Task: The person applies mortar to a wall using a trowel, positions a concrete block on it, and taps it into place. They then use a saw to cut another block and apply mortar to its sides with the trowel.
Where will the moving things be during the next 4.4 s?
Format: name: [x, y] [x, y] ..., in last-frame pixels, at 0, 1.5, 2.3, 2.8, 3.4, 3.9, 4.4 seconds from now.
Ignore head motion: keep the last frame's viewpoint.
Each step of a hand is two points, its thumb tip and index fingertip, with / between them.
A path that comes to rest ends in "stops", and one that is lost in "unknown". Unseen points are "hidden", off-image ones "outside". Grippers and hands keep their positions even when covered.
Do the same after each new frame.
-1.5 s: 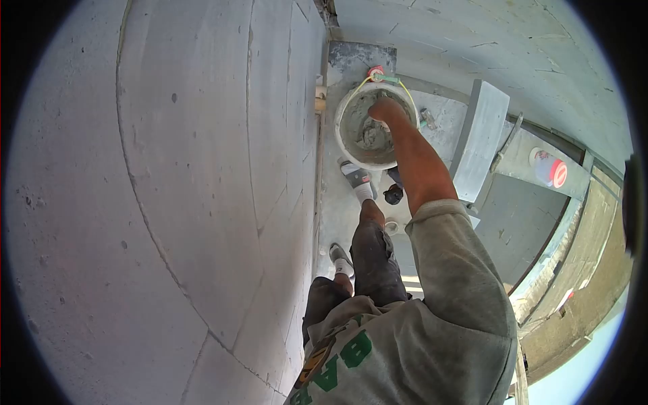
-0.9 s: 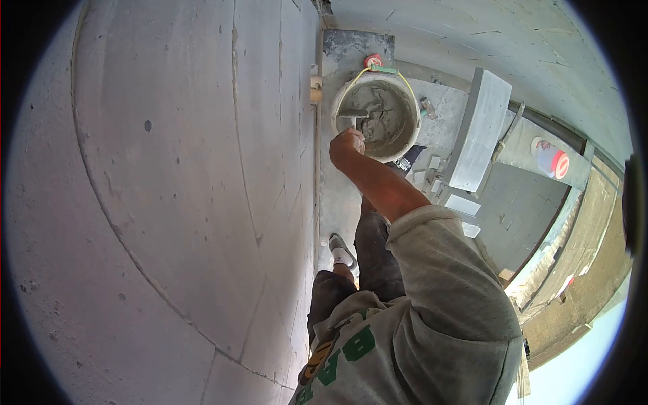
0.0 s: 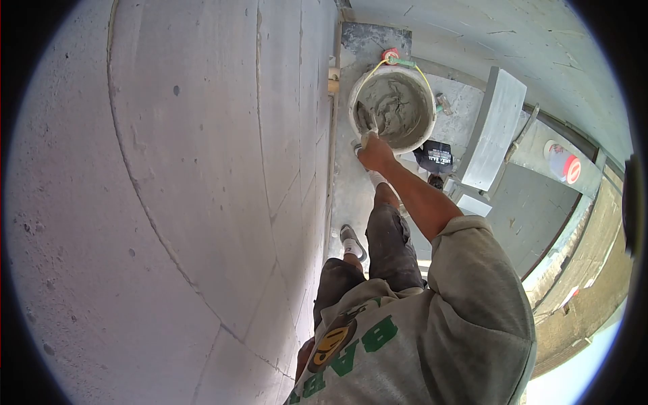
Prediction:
wooden-handled trowel: [366, 126] outside outside [304, 404] [302, 401] [297, 404] [290, 391]
right hand: [363, 153]/[371, 141] outside outside [297, 404]/[307, 401] [314, 401]/[307, 397] [313, 404]/[301, 400] [306, 390]/[295, 389]

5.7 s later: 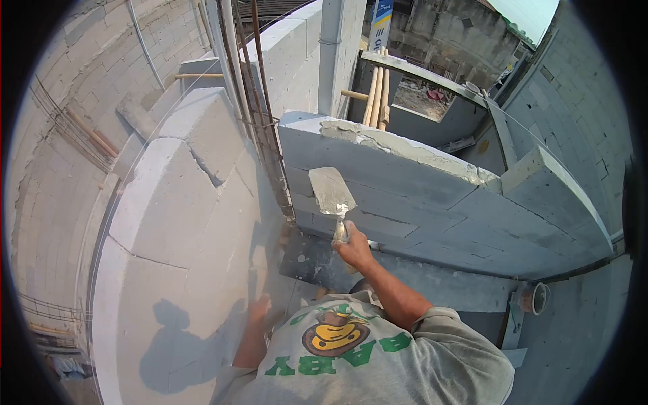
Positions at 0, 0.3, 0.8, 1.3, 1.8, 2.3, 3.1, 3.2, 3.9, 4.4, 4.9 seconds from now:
wooden-handled trowel: [338, 208] [364, 156] [356, 142] [388, 152] [452, 181] [428, 170] [402, 150] [421, 158] [493, 207] [397, 174] [319, 147]
left hand: [268, 297]/[267, 298] [277, 319]/[272, 317] [268, 305]/[266, 307] [272, 306]/[271, 308] [272, 299]/[270, 298] [276, 294]/[274, 295] [279, 303]/[276, 305] [277, 303]/[274, 305] [292, 289]/[291, 290] [288, 290]/[286, 289] [277, 319]/[274, 320]
right hand: [338, 238]/[344, 223] [360, 195]/[363, 182] [366, 154]/[375, 150] [391, 161]/[402, 157] [454, 194]/[460, 191] [429, 181]/[435, 184] [405, 175]/[406, 169] [426, 182]/[427, 176] [497, 219]/[498, 217] [406, 191]/[412, 191] [315, 164]/[326, 165]

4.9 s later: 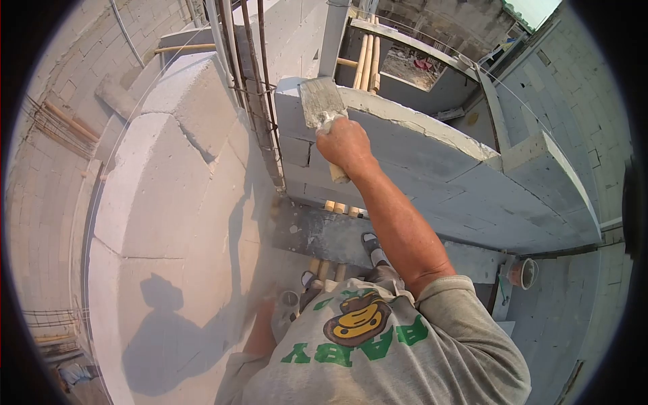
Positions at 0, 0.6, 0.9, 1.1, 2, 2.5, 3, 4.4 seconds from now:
wooden-handled trowel: [326, 116] [327, 141] [352, 127] [380, 150] [519, 180] [515, 167] [518, 201] [528, 210]
left hand: [275, 296]/[272, 297] [272, 275]/[271, 277] [272, 286]/[270, 290] [272, 290]/[270, 293] [292, 258]/[290, 262] [339, 215]/[335, 218] [363, 203]/[356, 203] [365, 187]/[352, 185]
right hand: [322, 135]/[333, 136] [330, 161]/[340, 160] [359, 139]/[365, 139] [384, 168]/[391, 167] [504, 204]/[513, 203] [505, 186]/[512, 187] [507, 215]/[513, 219] [540, 218]/[533, 225]

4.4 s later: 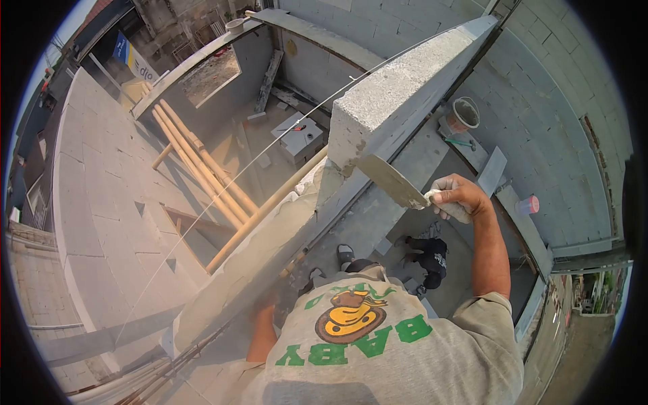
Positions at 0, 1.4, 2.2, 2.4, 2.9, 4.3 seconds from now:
wooden-handled trowel: [413, 196] [483, 176] [484, 113] [477, 113] [468, 112] [483, 110]
left hand: [275, 291]/[268, 292] [352, 211]/[352, 217] [427, 129]/[426, 135] [436, 124]/[435, 129] [448, 111]/[448, 116] [446, 113]/[444, 120]
right hand: [435, 197]/[433, 201] [487, 184]/[490, 187] [486, 117]/[486, 118] [476, 117]/[476, 117] [465, 113]/[464, 114] [488, 115]/[489, 118]

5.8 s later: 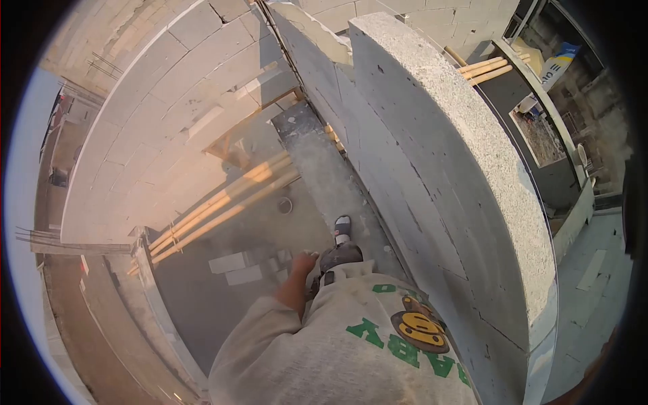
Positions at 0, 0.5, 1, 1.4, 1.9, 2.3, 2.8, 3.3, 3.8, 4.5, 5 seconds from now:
wooden-handled trowel: hidden hidden [549, 66] [498, 188] [330, 158] [358, 170] [358, 183] [304, 198] [363, 196] [291, 257] [300, 279]
left hand: [318, 253]/[311, 254] [268, 158]/[266, 163] [270, 30]/[273, 31] [308, 2]/[316, 3] [320, 3]/[331, 5] outside outside/[330, 4] [312, 12]/[322, 20] [293, 40]/[302, 49] [334, 187]/[346, 194] [375, 338]/[372, 328]

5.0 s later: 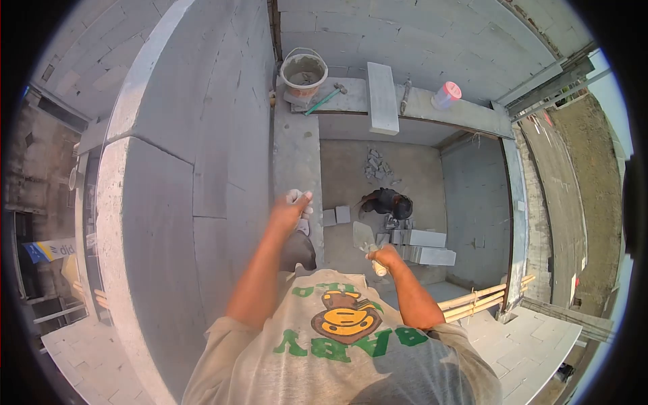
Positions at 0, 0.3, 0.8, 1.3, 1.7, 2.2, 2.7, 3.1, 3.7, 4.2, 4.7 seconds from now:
wooden-handled trowel: [369, 246] [346, 183] [309, 70] [309, 82] [309, 82] [309, 82] [309, 82] [309, 82] [309, 82] [309, 82] hidden
light gray concrete block: [382, 98] [382, 98] [382, 98] [382, 98] [382, 98] [382, 98] [379, 96] [386, 87] [395, 86] [397, 88] [425, 74]
left hand: [309, 195]/[308, 205] [290, 113]/[292, 113] [276, 87]/[277, 91] [304, 56]/[302, 59] [346, 48]/[344, 50] [376, 48]/[370, 47] [381, 64]/[373, 66] [392, 61]/[381, 59] [386, 54]/[376, 53] [368, 45]/[358, 45] [399, 66]/[388, 73]
right hand: [368, 257]/[377, 253] [347, 172]/[353, 171] [323, 43]/[325, 49] [392, 114]/[396, 122] [381, 124]/[379, 131] [392, 101]/[386, 106] [390, 127]/[381, 135] [395, 119]/[384, 125] [386, 83]/[399, 84] [391, 85]/[402, 85] [419, 67]/[439, 81]

